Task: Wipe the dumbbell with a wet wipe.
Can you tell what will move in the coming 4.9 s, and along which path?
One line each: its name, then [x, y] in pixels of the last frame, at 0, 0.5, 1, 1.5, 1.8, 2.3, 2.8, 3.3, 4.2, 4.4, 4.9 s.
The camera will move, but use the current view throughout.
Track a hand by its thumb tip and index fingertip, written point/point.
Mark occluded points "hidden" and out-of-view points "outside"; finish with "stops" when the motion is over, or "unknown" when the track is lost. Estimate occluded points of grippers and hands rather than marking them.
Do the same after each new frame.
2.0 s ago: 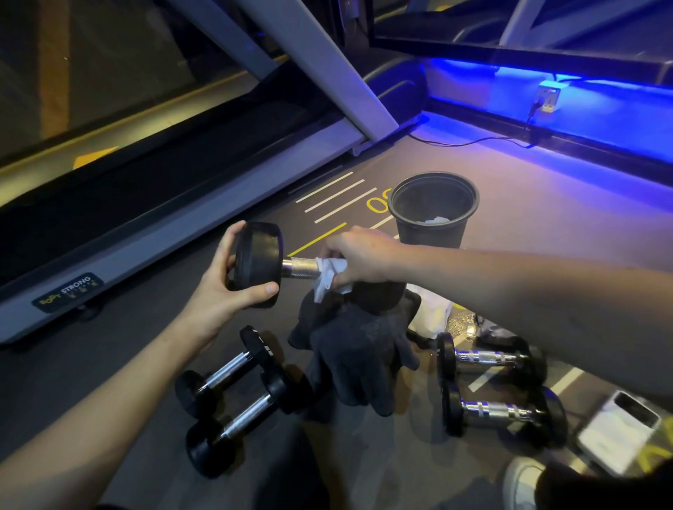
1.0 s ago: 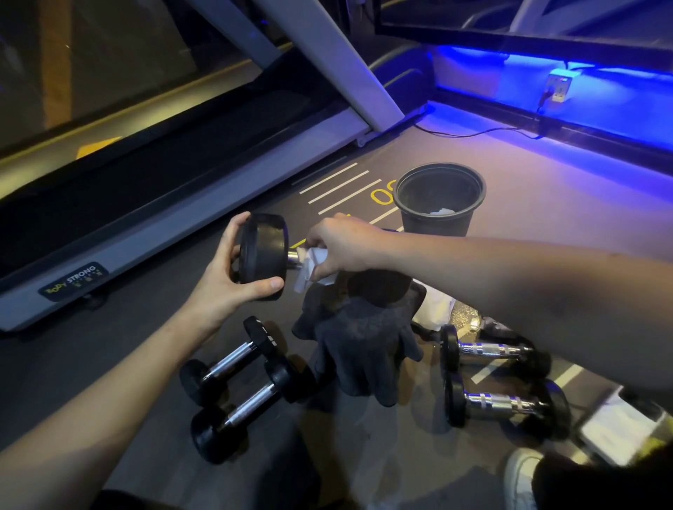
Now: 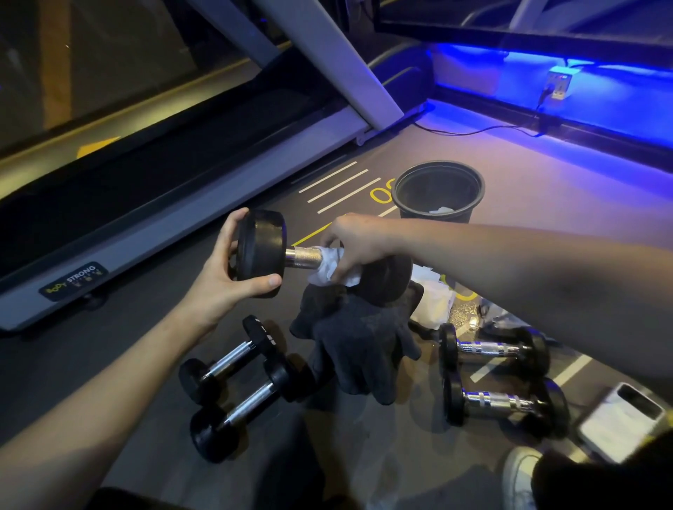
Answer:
white wet wipe: [328, 266] [323, 266] [327, 268] [322, 263] [324, 263] [332, 267] [340, 266] [346, 268] [349, 265] stops
right hand: [330, 280]/[325, 257] [317, 274]/[326, 263] [323, 278]/[324, 268] [321, 282]/[315, 262] [328, 283]/[320, 264] [331, 278]/[320, 264] [343, 277]/[342, 240] [352, 286]/[350, 250] [353, 281]/[358, 263] [350, 269]/[357, 259] [355, 277]/[355, 261]

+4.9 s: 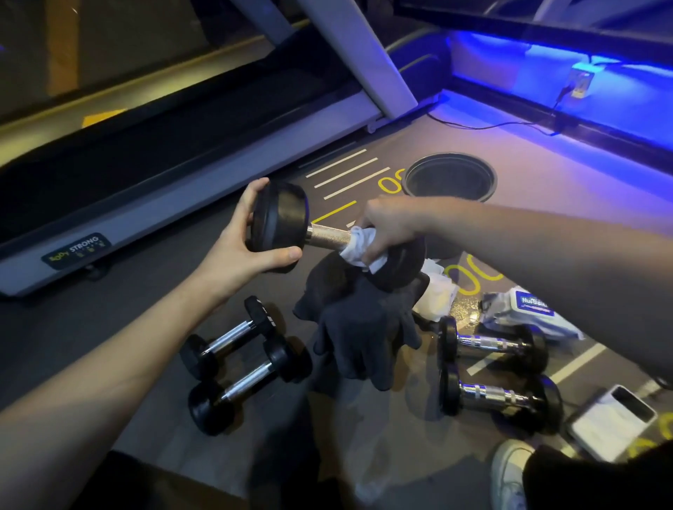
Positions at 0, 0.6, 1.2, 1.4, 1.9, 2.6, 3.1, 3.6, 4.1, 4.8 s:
black dumbbell with thick round heads: [339, 240] [339, 242] [345, 242] [346, 241] [344, 242] [337, 250] [329, 252] [326, 256] [316, 270] [285, 275]
white wet wipe: [360, 247] [359, 248] [371, 250] [370, 251] [368, 250] [367, 253] [393, 209] [389, 229] [370, 233] [339, 238]
left hand: [300, 255]/[273, 180] [302, 260]/[271, 182] [310, 265]/[281, 179] [313, 265]/[283, 178] [312, 265]/[280, 177] [295, 282]/[274, 193] [281, 280]/[259, 199] [283, 282]/[255, 205] [282, 292]/[248, 240] [248, 296]/[221, 249]
right hand: [363, 262]/[364, 246] [366, 257]/[376, 249] [376, 267]/[377, 252] [374, 266]/[385, 247] [369, 260]/[380, 249] [363, 266]/[377, 252] [381, 223]/[398, 206] [365, 262]/[388, 212] [357, 264]/[367, 216] [332, 264]/[337, 222]

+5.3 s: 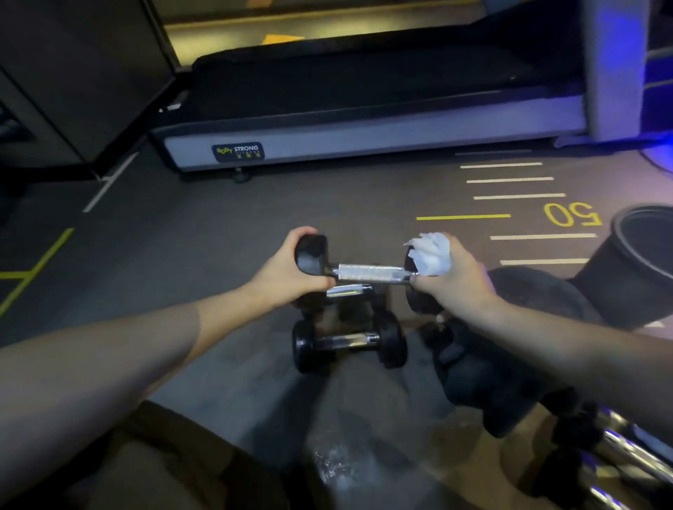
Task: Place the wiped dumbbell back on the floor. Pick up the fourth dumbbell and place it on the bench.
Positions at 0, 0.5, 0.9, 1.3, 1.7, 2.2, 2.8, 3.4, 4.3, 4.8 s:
black dumbbell with thick round heads: [369, 273] [337, 279] [347, 295] stops
white wet wipe: [430, 253] [381, 255] [383, 272] [384, 272] [406, 252] [663, 285] outside outside outside outside
small black dumbbell with ridged chrome handle: [637, 454] [637, 454] [637, 454] [637, 454] [637, 454] [637, 454] [637, 454] [637, 454] [644, 454] [666, 455]
left hand: [336, 281]/[320, 231] [304, 291]/[293, 251] [320, 304]/[312, 272] [323, 299]/[309, 262] [357, 275]/[350, 222] [534, 300]/[538, 236] outside [661, 454]/[668, 407] [602, 449]/[622, 418] [613, 438]/[643, 411]
right hand: [414, 280]/[423, 232] [374, 273]/[380, 238] [378, 288]/[383, 263] [374, 288]/[379, 263] [397, 271]/[401, 237] [624, 307]/[649, 257] outside outside outside outside

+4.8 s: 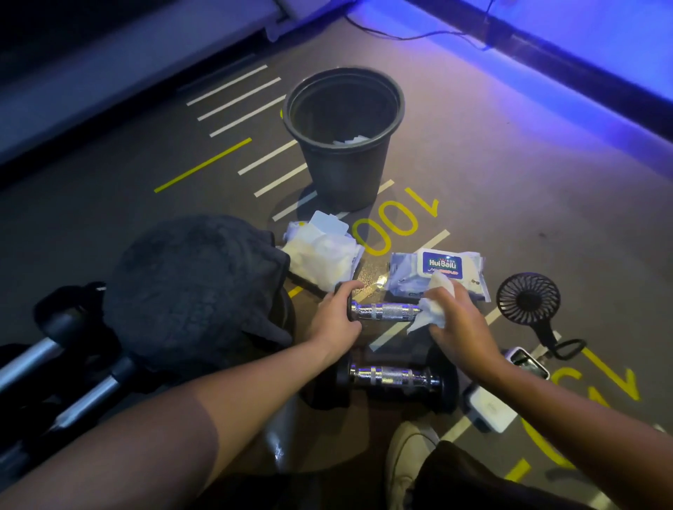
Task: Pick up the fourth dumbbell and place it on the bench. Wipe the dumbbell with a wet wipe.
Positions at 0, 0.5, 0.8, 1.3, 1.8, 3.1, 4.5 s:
white wet wipe: [432, 303] [454, 246] [403, 173] [132, 225] [185, 227] [188, 229] [9, 266]
small black dumbbell with ridged chrome handle: [389, 311] [386, 267] [301, 219] [45, 277] [118, 257] [63, 240] [46, 252]
left hand: [352, 325]/[365, 284] [332, 281]/[344, 235] [244, 247]/[235, 183] outside [69, 280]/[65, 223] outside outside
right hand: [432, 327]/[425, 301] [458, 282]/[448, 246] [405, 227]/[382, 175] [163, 254]/[124, 219] [196, 252]/[168, 219] [187, 259]/[187, 206] outside

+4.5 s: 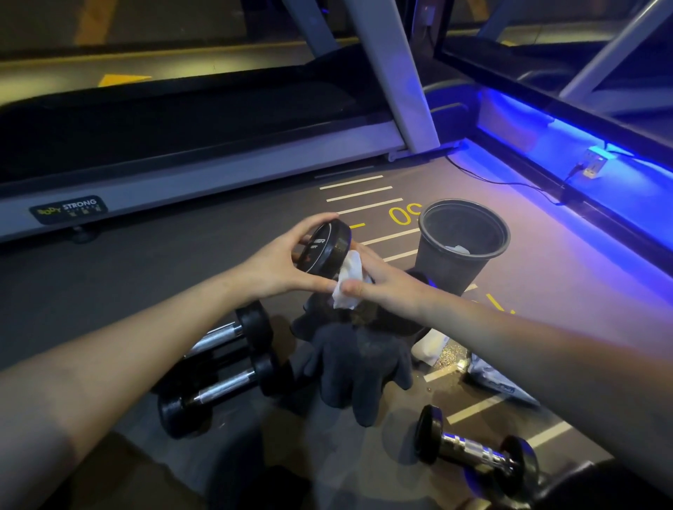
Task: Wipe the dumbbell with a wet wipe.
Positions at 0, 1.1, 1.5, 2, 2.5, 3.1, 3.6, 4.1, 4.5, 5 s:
white wet wipe: [349, 281] [346, 287] [348, 261] [349, 265] [336, 277] [351, 269] [357, 265] [359, 284] hidden hidden
left hand: [332, 287]/[339, 217] [331, 289]/[334, 219] [330, 292]/[334, 222] [331, 290]/[336, 220] [329, 290]/[333, 222] [338, 283]/[340, 217] [338, 291]/[346, 222] [342, 300]/[349, 222] [347, 296]/[353, 218] [343, 293]/[351, 221]
right hand: [328, 286]/[326, 248] [349, 305]/[340, 255] [337, 279]/[356, 281] [338, 277]/[345, 250] [339, 275]/[342, 272] [340, 275]/[349, 254] [345, 273]/[358, 276] [344, 277]/[366, 277] [342, 277]/[362, 275] [351, 271]/[353, 265]

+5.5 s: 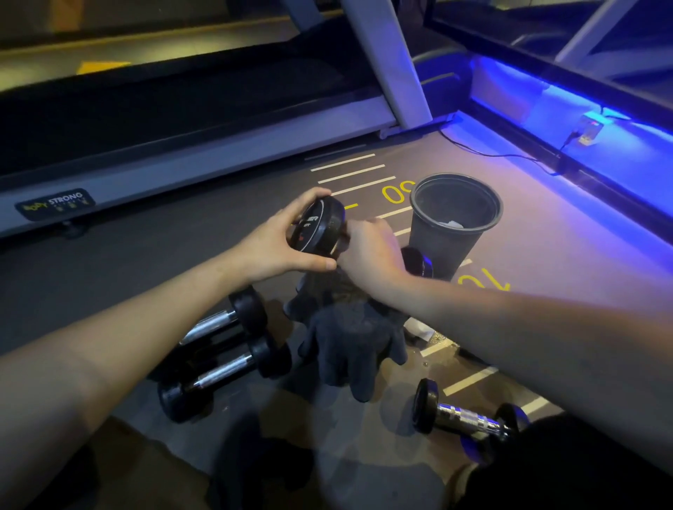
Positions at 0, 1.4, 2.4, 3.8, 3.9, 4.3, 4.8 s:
white wet wipe: hidden [374, 277] [349, 263] [378, 274] [376, 274] [387, 279] [376, 274]
right hand: [337, 249]/[341, 246] [364, 281]/[386, 273] [338, 271]/[359, 260] [379, 284]/[396, 277] [376, 285]/[395, 277] [378, 289]/[383, 274] [374, 280]/[392, 273]

